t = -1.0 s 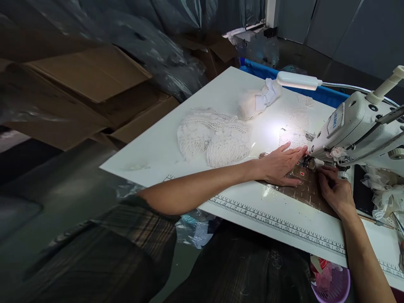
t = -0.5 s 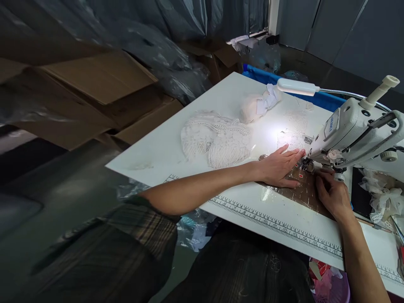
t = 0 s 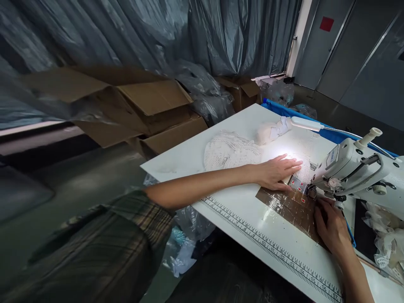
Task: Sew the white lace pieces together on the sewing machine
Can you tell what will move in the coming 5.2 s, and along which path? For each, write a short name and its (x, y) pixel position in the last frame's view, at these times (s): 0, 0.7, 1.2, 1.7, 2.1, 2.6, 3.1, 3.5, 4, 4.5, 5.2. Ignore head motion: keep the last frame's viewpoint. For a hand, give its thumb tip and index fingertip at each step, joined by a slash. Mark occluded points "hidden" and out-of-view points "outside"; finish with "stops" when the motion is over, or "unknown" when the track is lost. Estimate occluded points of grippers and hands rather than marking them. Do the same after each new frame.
white lace piece: (295, 162) (301, 169) stops
white lace piece: hidden (234, 159) (274, 199) (288, 228) (303, 208) (303, 212) (300, 214) (290, 203) (287, 204) (284, 203) (284, 204)
left hand: (291, 190)/(302, 169) (242, 161)/(236, 164) (278, 185)/(269, 192) (300, 206)/(299, 191) (281, 181)/(294, 186) (294, 196)/(301, 198) (290, 212)/(295, 209) (298, 220)/(298, 184) (289, 198)/(290, 180) (288, 196)/(287, 180) (287, 198)/(287, 182)
right hand: (316, 206)/(313, 196) (316, 208)/(315, 201) (300, 227)/(301, 197) (294, 250)/(302, 251) unknown

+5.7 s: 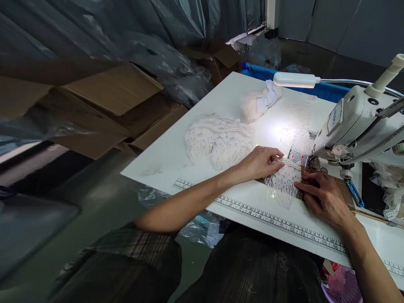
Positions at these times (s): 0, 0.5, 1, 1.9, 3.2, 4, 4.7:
white lace piece: (285, 179) (287, 184) (291, 180) (294, 178) (298, 169) (301, 165) (301, 164)
left hand: (283, 164)/(283, 158) (297, 181)/(295, 175) (300, 174)/(302, 167) (301, 175)/(307, 167) (303, 175)/(305, 164) (296, 181)/(298, 179) (300, 179)/(297, 179)
right hand: (307, 191)/(294, 185) (306, 191)/(292, 183) (309, 186)/(299, 178) (310, 184)/(300, 177) (312, 177)/(306, 167) (322, 176)/(314, 167) (318, 178)/(310, 168)

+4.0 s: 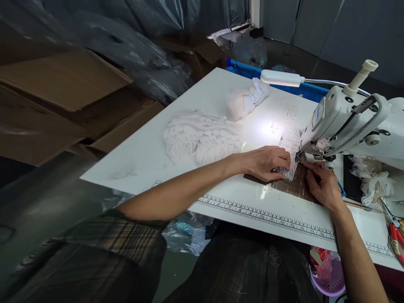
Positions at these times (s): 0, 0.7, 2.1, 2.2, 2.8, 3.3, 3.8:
white lace piece: (288, 161) (289, 160) (289, 156) (288, 155) (287, 147) (286, 142) (286, 140)
left hand: (284, 176)/(286, 175) (288, 175)/(285, 175) (287, 181)/(284, 178) (287, 181)/(284, 177) (287, 180)/(289, 171) (290, 179)/(290, 165) (290, 178)/(293, 161)
right hand: (308, 171)/(301, 163) (305, 173)/(297, 163) (300, 176)/(291, 167) (300, 176)/(291, 167) (301, 175)/(292, 165) (300, 173)/(293, 163) (314, 158)/(306, 169)

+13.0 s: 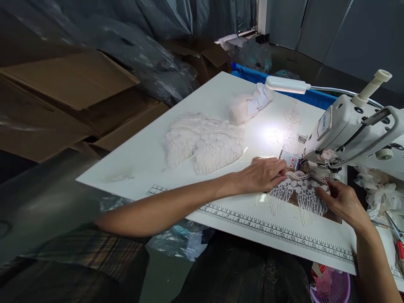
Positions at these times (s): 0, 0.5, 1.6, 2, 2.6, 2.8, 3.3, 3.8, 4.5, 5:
white lace piece: (298, 190) (283, 191) (280, 181) (279, 180) (280, 182) (281, 184) (283, 180) (285, 180) (287, 179) (290, 174)
left hand: (286, 175)/(280, 176) (292, 174)/(287, 166) (281, 173)/(278, 158) (280, 173)/(277, 156) (284, 166)/(284, 162) (289, 180)/(291, 177) (291, 177)/(296, 169) (291, 177)/(296, 169) (290, 184)/(291, 179) (294, 180)/(295, 170)
right hand: (316, 187)/(323, 194) (296, 174)/(292, 171) (303, 184)/(293, 173) (302, 187)/(292, 176) (300, 192)/(288, 185) (300, 192)/(288, 185) (301, 188)/(290, 180) (302, 187)/(291, 180) (302, 187)/(293, 179) (301, 182)/(296, 171)

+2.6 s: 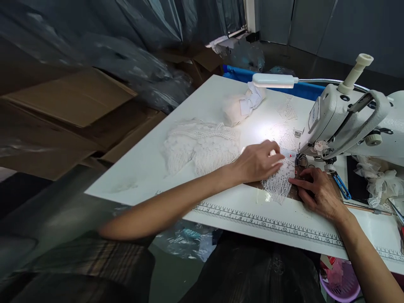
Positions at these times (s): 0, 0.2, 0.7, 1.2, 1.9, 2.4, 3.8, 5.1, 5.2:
white lace piece: (279, 178) (280, 179) (282, 176) (284, 176) (286, 174) (289, 169) (288, 168) stops
left hand: (281, 162)/(281, 158) (288, 175)/(289, 172) (290, 172)/(294, 164) (290, 172)/(295, 163) (288, 179)/(290, 174) (292, 175)/(293, 165) (294, 177)/(291, 174) (289, 178)/(284, 180) (289, 177)/(283, 180)
right hand: (300, 186)/(287, 180) (300, 186)/(287, 180) (300, 182)/(289, 175) (301, 181)/(290, 175) (301, 181)/(291, 173) (300, 176)/(294, 166) (296, 178)/(295, 177) (303, 181)/(293, 171) (304, 181)/(293, 172)

